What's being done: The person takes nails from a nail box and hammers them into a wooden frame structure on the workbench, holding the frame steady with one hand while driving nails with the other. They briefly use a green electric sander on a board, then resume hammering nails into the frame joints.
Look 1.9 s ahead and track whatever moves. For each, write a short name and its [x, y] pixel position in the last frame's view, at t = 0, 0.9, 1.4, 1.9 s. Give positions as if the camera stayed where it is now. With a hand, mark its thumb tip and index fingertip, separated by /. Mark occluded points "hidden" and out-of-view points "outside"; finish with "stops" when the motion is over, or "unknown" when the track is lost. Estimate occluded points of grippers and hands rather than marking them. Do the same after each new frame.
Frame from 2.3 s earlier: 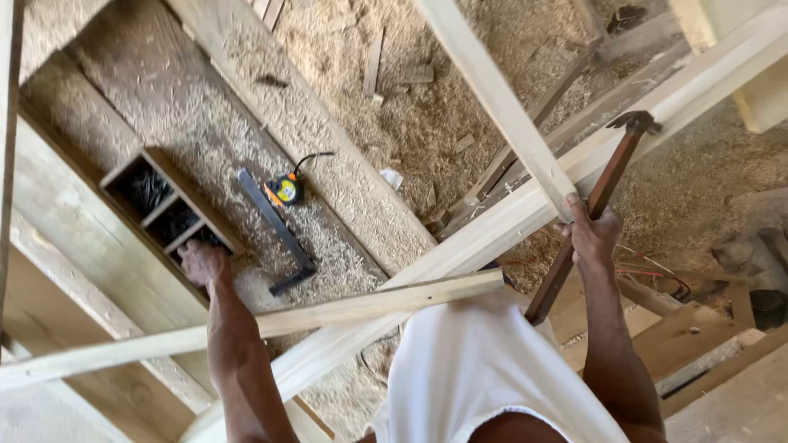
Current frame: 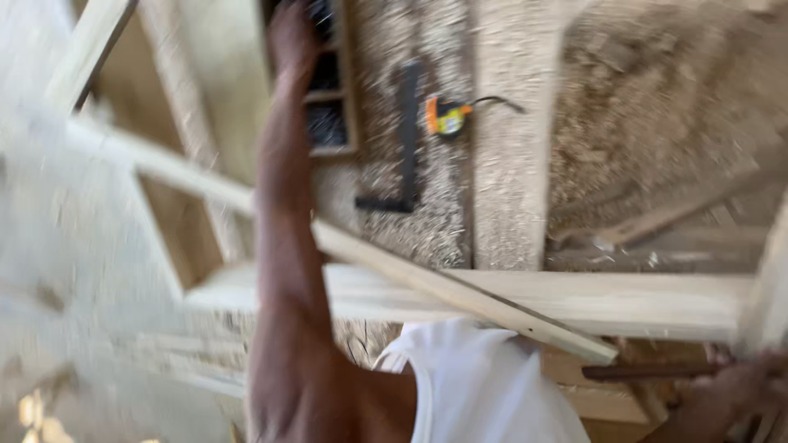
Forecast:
claw hammer with long wooden handle: [714, 368] [661, 343] [662, 336] [748, 342]
left hand: [312, 11]/[311, 6] [425, 26]/[442, 3] unknown
right hand: [773, 347]/[765, 348] [736, 332]/[712, 328] [738, 323]/[708, 325] [750, 321]/[734, 322]

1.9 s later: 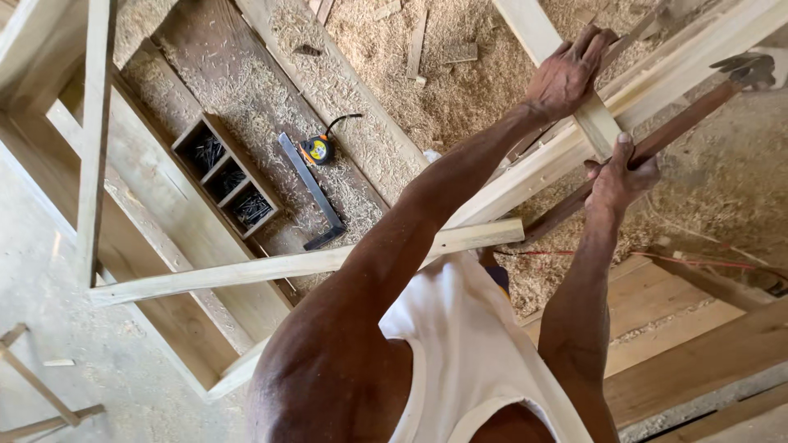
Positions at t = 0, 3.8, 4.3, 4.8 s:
claw hammer with long wooden handle: [643, 149] [754, 301] [646, 211] [640, 221]
right hand: [625, 132]/[621, 144] [739, 271]/outside [649, 236]/[676, 216] [642, 241]/[633, 252]

